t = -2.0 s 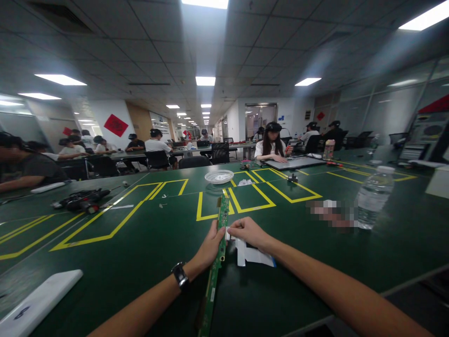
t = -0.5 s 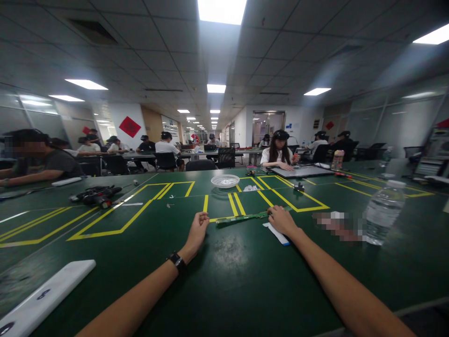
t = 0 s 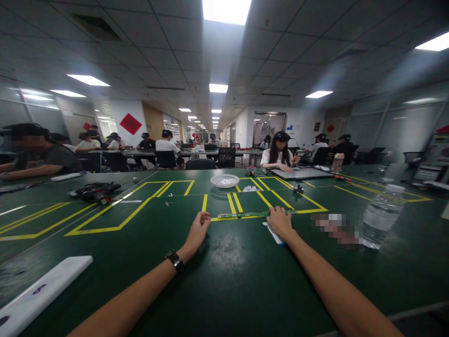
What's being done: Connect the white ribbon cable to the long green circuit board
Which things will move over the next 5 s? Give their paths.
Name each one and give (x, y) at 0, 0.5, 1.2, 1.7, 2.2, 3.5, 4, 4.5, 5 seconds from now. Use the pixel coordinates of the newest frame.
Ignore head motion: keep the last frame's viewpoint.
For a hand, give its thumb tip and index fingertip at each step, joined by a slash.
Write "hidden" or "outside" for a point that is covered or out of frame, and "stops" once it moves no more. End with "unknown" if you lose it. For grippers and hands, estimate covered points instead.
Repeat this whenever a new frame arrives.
long green circuit board: (249, 215) (249, 214) (259, 201) (259, 201) (260, 202) (257, 205) (250, 207) (246, 210) (238, 227)
left hand: (210, 219)/(210, 216) (213, 221)/(213, 217) (214, 224)/(216, 219) (216, 225)/(217, 222) stops
right hand: (270, 215)/(271, 213) (269, 216)/(268, 214) (270, 216)/(268, 207) (275, 215)/(277, 213) (273, 212)/(275, 206) (272, 212)/(273, 209) (265, 213)/(263, 208) (257, 217)/(256, 214) (249, 223)/(247, 218)

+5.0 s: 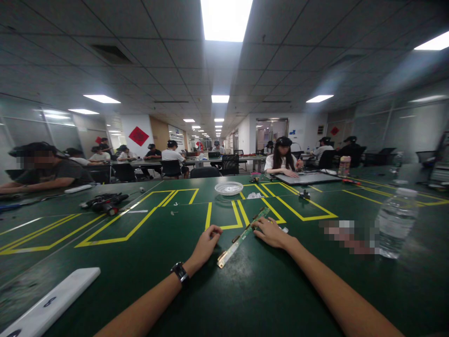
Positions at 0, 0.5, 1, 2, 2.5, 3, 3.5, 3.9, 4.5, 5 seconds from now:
long green circuit board: (243, 236) (250, 257) (241, 239) (228, 260) (226, 265) (227, 273) (228, 273) (228, 273) (229, 270) (241, 253)
white ribbon cable: (285, 231) (285, 231) (285, 231) (282, 246) (261, 250) (256, 259) (259, 263) (260, 264) (262, 267) (276, 245)
left hand: (220, 234)/(222, 234) (221, 232)/(223, 233) (224, 235)/(227, 234) (217, 226)/(219, 231) (224, 231)/(227, 235) (227, 233)/(230, 239) (230, 235)/(235, 239) (232, 238)/(235, 243) (234, 241)/(239, 241) (218, 229)/(221, 227)
right hand: (254, 231)/(251, 227) (239, 239)/(241, 228) (247, 242)/(236, 231) (275, 229)/(277, 229) (252, 238)/(249, 236) (238, 243)/(237, 241) (237, 243)/(237, 243) (235, 246)/(236, 245) (234, 248)/(238, 248) (259, 223)/(260, 229)

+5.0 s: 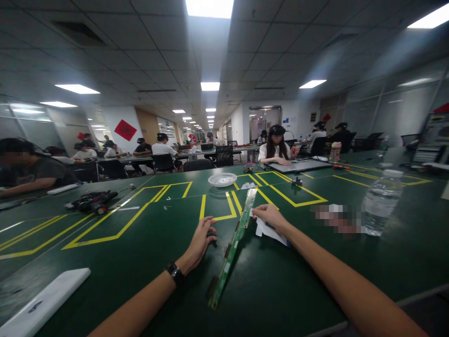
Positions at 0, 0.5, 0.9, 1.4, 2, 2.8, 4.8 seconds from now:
long green circuit board: (236, 242) (243, 221) (245, 215) (248, 215) (250, 215) (251, 194) (251, 194)
right hand: (253, 212)/(254, 217) (267, 214)/(265, 214) (266, 212)/(264, 212) (266, 212)/(266, 211) (264, 211)/(265, 211) (265, 213)/(260, 200) (317, 209)/(329, 204)

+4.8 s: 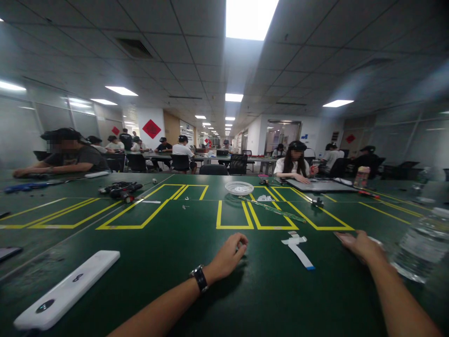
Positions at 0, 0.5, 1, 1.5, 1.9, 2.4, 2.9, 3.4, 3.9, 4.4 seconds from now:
long green circuit board: (274, 210) (274, 210) (274, 210) (274, 210) (274, 210) (274, 210) (273, 210) (252, 239) (265, 255) (254, 263)
white ribbon cable: (298, 251) (298, 251) (298, 251) (298, 251) (298, 251) (298, 251) (298, 251) (298, 251) (298, 251) (314, 260)
left hand: (245, 246)/(249, 245) (246, 249)/(250, 245) (246, 250)/(250, 245) (246, 250)/(250, 246) (248, 251)/(250, 245) (247, 248)/(250, 246) (248, 251)/(250, 248) (241, 241)/(244, 238) (259, 268)/(268, 261) (256, 263)/(258, 244)

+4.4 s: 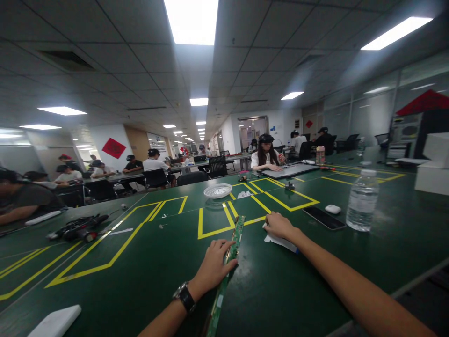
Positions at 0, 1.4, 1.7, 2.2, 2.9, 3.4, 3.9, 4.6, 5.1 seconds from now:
long green circuit board: (229, 263) (225, 263) (227, 264) (230, 263) (234, 259) (244, 229) (247, 224) (252, 219) (253, 216)
white ribbon cable: (281, 242) (257, 259) (259, 259) (261, 259) (264, 251) (289, 227) stops
left hand: (237, 261)/(237, 242) (232, 241)/(235, 239) (233, 243)/(236, 241) (234, 246)/(237, 239) (231, 241)/(235, 239) (205, 234)/(207, 233) (214, 240)/(217, 237) (222, 246)/(224, 241) (223, 249)/(226, 244)
right hand: (266, 226)/(267, 224) (235, 238)/(241, 243) (236, 238)/(243, 244) (237, 241)/(243, 247) (240, 233)/(245, 239) (269, 217)/(266, 216) (264, 219)/(264, 218) (265, 218)/(263, 211) (267, 218)/(265, 210)

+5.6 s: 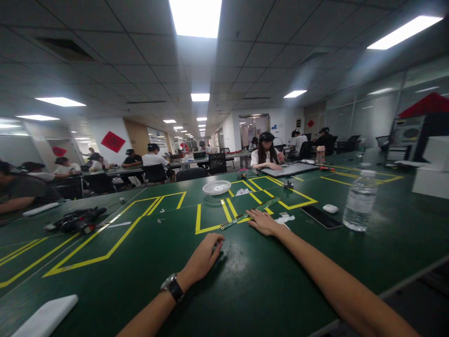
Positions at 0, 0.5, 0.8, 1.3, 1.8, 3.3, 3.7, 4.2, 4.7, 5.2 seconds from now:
long green circuit board: (249, 213) (256, 245) (259, 251) (247, 231) (222, 262) (220, 264) stops
white ribbon cable: (284, 220) (284, 220) (284, 220) (284, 220) (284, 220) (252, 254) (252, 256) (253, 256) (254, 257) (256, 259)
left hand: (221, 245)/(225, 242) (220, 246)/(225, 244) (221, 247)/(226, 246) (224, 245)/(227, 239) (215, 231)/(219, 234) (222, 235)/(226, 244) (222, 236)/(227, 245) (223, 236)/(228, 243) (224, 236)/(229, 244) (227, 240)/(231, 248)
right hand: (249, 222)/(247, 210) (246, 228)/(245, 222) (244, 232)/(250, 222) (250, 231)/(247, 229) (229, 239)/(225, 234) (234, 238)/(232, 235) (231, 241)/(233, 244) (231, 241)/(233, 245) (232, 242)/(233, 245) (232, 244)/(234, 249)

